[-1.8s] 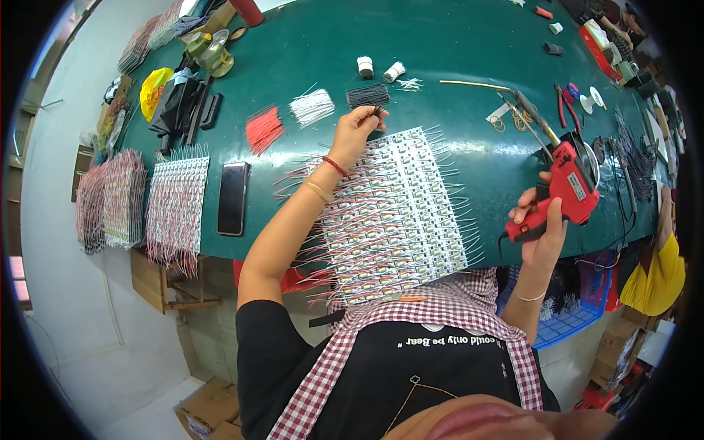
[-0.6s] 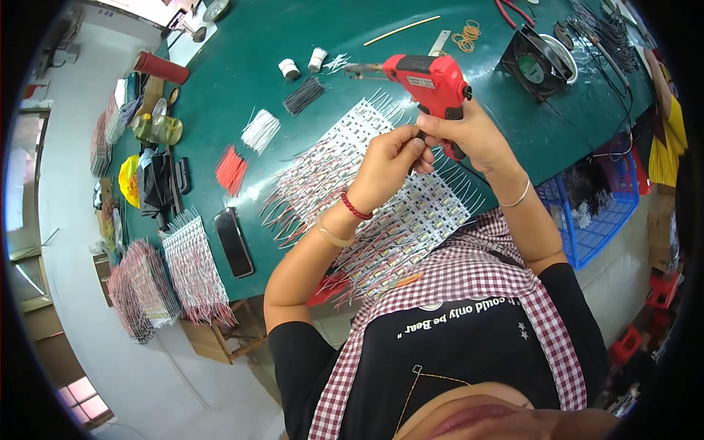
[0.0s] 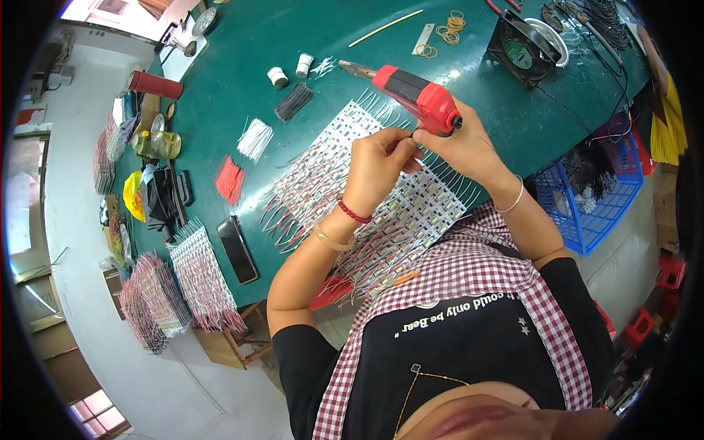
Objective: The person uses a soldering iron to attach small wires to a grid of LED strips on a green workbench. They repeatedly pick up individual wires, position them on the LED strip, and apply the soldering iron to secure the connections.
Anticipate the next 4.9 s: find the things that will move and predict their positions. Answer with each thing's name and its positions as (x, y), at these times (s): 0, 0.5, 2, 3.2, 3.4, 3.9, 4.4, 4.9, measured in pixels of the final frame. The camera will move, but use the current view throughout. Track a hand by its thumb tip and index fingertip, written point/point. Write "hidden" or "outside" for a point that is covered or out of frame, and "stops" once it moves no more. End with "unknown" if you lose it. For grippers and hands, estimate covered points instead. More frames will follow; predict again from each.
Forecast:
red soldering gun: (421, 98) (444, 84) (432, 98) (431, 108) (434, 102) (475, 80) (518, 76) (499, 86)
small bunch of black wires: (412, 139) (422, 133) (414, 133) (418, 135) (414, 135) (442, 115) (475, 112) (461, 128)
left hand: (412, 140)/(417, 144) (418, 138)/(422, 141) (412, 138)/(411, 134) (416, 140)/(414, 134) (416, 142)/(415, 138) (442, 123)/(439, 115) (470, 117)/(469, 111) (452, 133)/(455, 126)
right hand: (417, 133)/(418, 109) (428, 122)/(427, 111) (427, 136)/(424, 103) (429, 134)/(426, 110) (428, 137)/(430, 119) (451, 115)/(456, 107) (491, 108)/(494, 86) (474, 124)/(474, 98)

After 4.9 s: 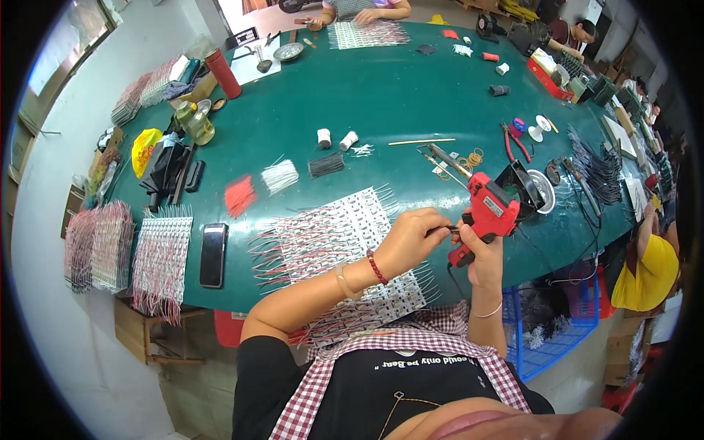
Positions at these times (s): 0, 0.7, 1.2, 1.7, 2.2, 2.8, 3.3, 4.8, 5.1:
red soldering gun: (491, 205) (453, 208) (416, 208) (413, 216) (414, 216) (415, 216) (423, 212) (427, 214) (426, 224)
small bunch of black wires: (452, 229) (330, 205) (348, 200) (348, 201) (348, 200) (348, 200) (348, 199) (347, 198) (351, 207)
left hand: (444, 231)/(448, 227) (326, 205)/(329, 201) (337, 207)/(348, 201) (336, 209)/(348, 202) (338, 210)/(348, 203) (339, 210)/(348, 203) (341, 209)/(348, 202) (339, 206)/(347, 200) (344, 217)/(353, 210)
right hand: (464, 227)/(470, 210) (446, 223)/(437, 219) (403, 227)/(406, 236) (398, 234)/(403, 243) (399, 234)/(404, 243) (399, 235)/(403, 240) (409, 230)/(410, 237) (412, 233)/(411, 230) (412, 242)/(412, 240)

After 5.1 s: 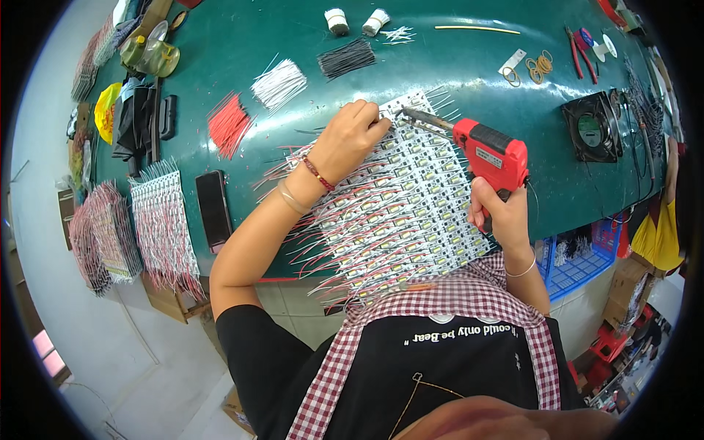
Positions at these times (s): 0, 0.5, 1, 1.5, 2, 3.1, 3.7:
red soldering gun: (493, 153) (482, 163) (494, 162) (496, 177) stops
small bunch of black wires: (384, 119) (385, 120) (386, 118) (392, 131) stops
left hand: (375, 133)/(387, 123) (375, 134)/(387, 125) (377, 134)/(386, 124) (380, 146)/(395, 136) (378, 145)/(394, 137) (382, 146)/(392, 136) (377, 142)/(391, 135)
right hand: (475, 179)/(471, 171) (460, 190)/(464, 192) (473, 187)/(471, 189) (475, 201)/(476, 204) (480, 202)/(478, 209) (481, 202)/(477, 201) (480, 203)/(478, 210)

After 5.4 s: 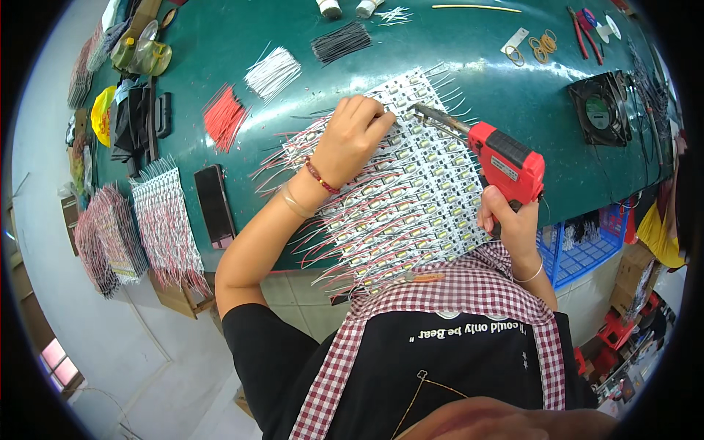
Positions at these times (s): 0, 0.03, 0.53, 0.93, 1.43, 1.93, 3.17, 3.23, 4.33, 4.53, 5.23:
red soldering gun: (508, 161) (509, 161) (508, 177) (515, 181) (507, 184) (514, 181) (507, 201) (506, 200) (535, 190) (524, 195) (507, 196)
small bunch of black wires: (389, 112) (391, 114) (398, 126) (399, 126) (400, 126) (400, 126) (466, 218) (466, 217) (396, 146) (404, 141) (403, 136)
left hand: (376, 130)/(392, 120) (377, 133)/(393, 122) (383, 144)/(400, 133) (383, 143)/(401, 133) (389, 142)/(399, 133) (385, 143)/(401, 131) (459, 223)/(462, 220) (459, 223)/(461, 221) (386, 163)/(403, 152) (392, 157)/(409, 147) (388, 153)/(406, 141)
right hand: (487, 187)/(484, 184) (487, 188)/(485, 189) (484, 202)/(486, 203) (492, 204)/(489, 192) (481, 209)/(485, 205) (492, 204)/(489, 197) (475, 224)/(489, 189) (476, 223)/(490, 188) (505, 214)/(502, 215) (497, 221)/(499, 216) (483, 220)/(491, 210)

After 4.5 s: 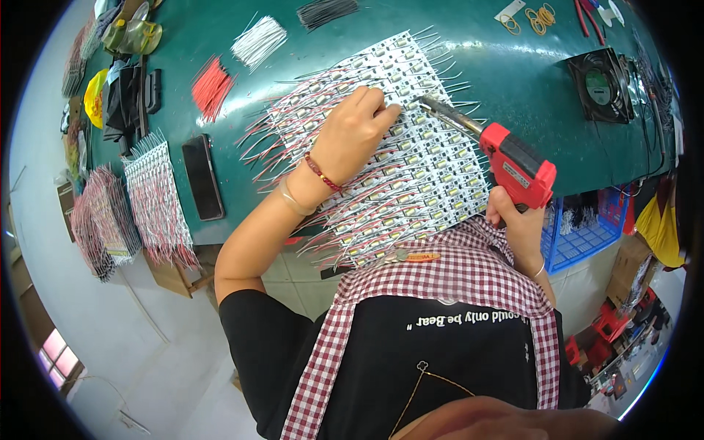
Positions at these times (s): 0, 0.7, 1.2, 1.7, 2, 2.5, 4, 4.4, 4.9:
red soldering gun: (519, 165) (502, 167) (503, 166) (519, 167) (523, 169) (513, 183) (518, 187) (521, 199) (505, 206)
small bunch of black wires: (392, 106) (390, 101) (390, 100) (390, 99) (387, 94) (398, 117) (400, 114) (403, 132) (404, 132)
left hand: (379, 122)/(396, 111) (375, 118)/(393, 106) (374, 117)/(393, 106) (377, 116)/(394, 106) (376, 109)/(392, 99) (387, 135)/(402, 123) (386, 129)/(401, 123) (393, 148)/(409, 136) (393, 151)/(407, 138)
right hand: (490, 191)/(493, 187) (476, 191)/(485, 181) (476, 192)/(483, 181) (494, 187)/(488, 199) (497, 189)/(490, 193) (487, 203)/(486, 209) (487, 210)/(488, 206) (498, 214)/(493, 227) (481, 224)/(482, 220)

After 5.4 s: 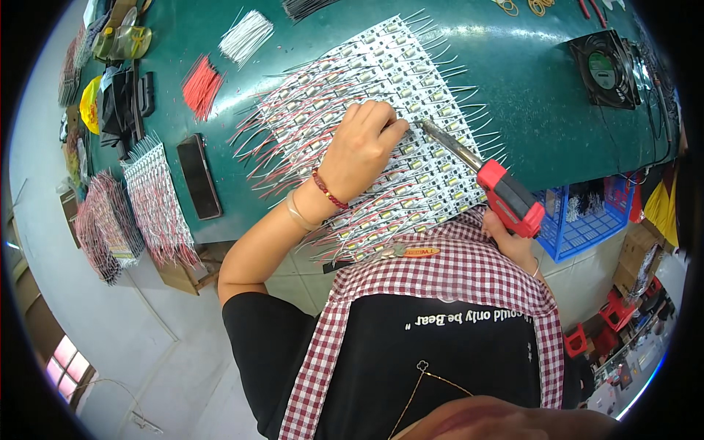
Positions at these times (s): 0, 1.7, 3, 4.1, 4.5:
red soldering gun: (510, 197) (530, 197) (658, 181) (570, 169) (563, 166)
left hand: (385, 140)/(403, 126) (385, 139)/(405, 126) (327, 234)/(327, 224) (345, 262)/(351, 254) (348, 269)/(354, 261)
right hand: (486, 214)/(487, 210) (497, 214)/(495, 207) (648, 168)/(646, 156) (556, 190)/(541, 172) (549, 188)/(533, 172)

